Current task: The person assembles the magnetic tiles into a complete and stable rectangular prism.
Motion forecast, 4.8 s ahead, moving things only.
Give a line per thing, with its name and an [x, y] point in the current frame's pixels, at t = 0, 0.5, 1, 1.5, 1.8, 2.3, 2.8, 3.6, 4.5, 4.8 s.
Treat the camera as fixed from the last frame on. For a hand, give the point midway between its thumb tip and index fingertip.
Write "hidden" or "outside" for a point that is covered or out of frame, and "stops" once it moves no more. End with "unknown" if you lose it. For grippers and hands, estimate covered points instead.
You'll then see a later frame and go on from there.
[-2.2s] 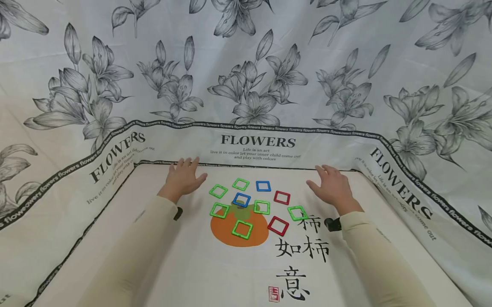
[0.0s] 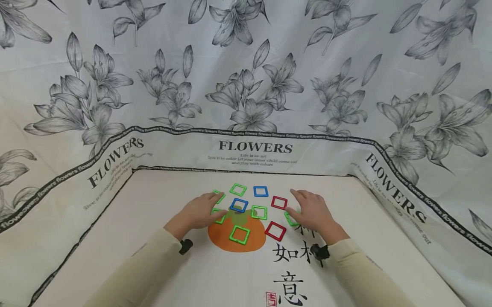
left hand: [233, 203] [235, 208] [238, 213] [243, 218] [248, 224] [253, 230] [254, 235] stops
right hand: [297, 199] [291, 203] [288, 207] [283, 212] [280, 215] [279, 222] [278, 225] [278, 230] [277, 231] [273, 232]

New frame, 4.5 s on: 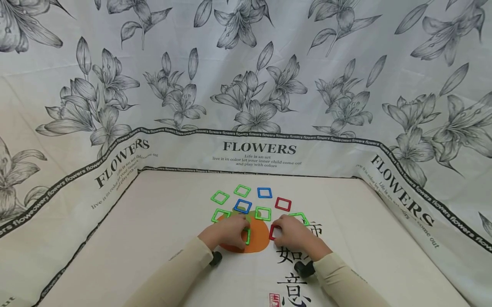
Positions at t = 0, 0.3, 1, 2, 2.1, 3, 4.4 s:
red square magnetic tile: [278, 233] [274, 234] [268, 236] [264, 237] stops
left hand: [256, 238] [255, 238] [255, 237] [256, 237] [256, 237] [256, 237] [246, 222]
right hand: [280, 233] [277, 234] [272, 236] [266, 236] stops

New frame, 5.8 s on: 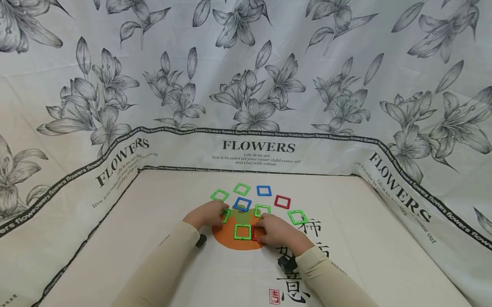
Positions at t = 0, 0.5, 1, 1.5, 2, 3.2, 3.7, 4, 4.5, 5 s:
green square magnetic tile: [222, 215] [222, 214] [223, 215] [224, 214] [227, 212] [223, 216] [227, 219] [229, 222] [232, 225] [233, 226]
left hand: [233, 216] [233, 217] [232, 218] [233, 219] [236, 216] [234, 219] [236, 220] [238, 222] [243, 224] [243, 224]

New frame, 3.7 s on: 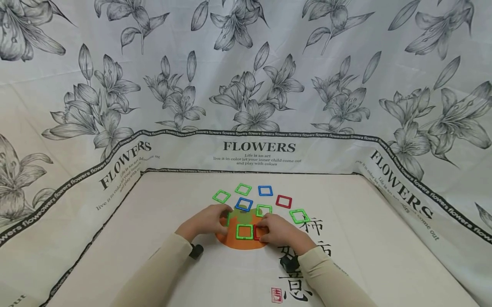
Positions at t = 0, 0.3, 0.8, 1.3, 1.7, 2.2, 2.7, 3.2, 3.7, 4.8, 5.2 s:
green square magnetic tile: [228, 219] [231, 222] [234, 226] stops
left hand: [238, 220] [240, 222] [245, 224] [245, 224] [245, 224] [248, 220] stops
right hand: [265, 232] [265, 232] [265, 232] [265, 232] [265, 233] [265, 232] [265, 232] [277, 224] [292, 215] [306, 217] [307, 216]

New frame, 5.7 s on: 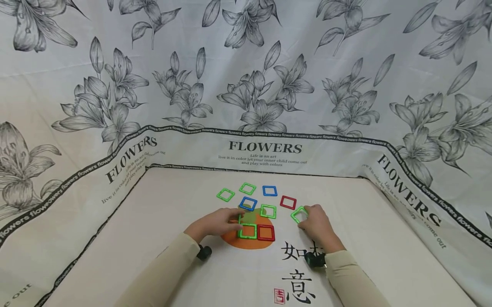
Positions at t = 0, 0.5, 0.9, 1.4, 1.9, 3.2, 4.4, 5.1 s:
green square magnetic tile: [301, 215] [300, 215] [299, 217] [292, 218] [281, 221] [260, 232] [249, 234] [249, 234]
right hand: [310, 216] [311, 213] [310, 210] [302, 211] [289, 214] [269, 228] [259, 231] [258, 229]

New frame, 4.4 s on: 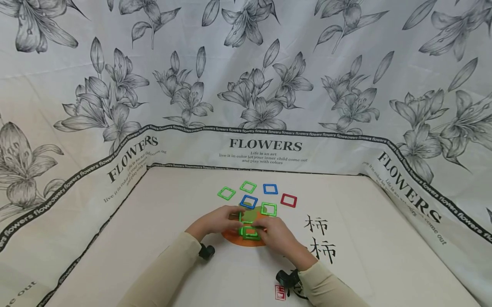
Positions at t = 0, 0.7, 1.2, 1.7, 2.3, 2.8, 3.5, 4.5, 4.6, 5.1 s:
right hand: [260, 228] [259, 227] [257, 227] [256, 226] [257, 226] [256, 226] [257, 225] [270, 217] [271, 216] [277, 212]

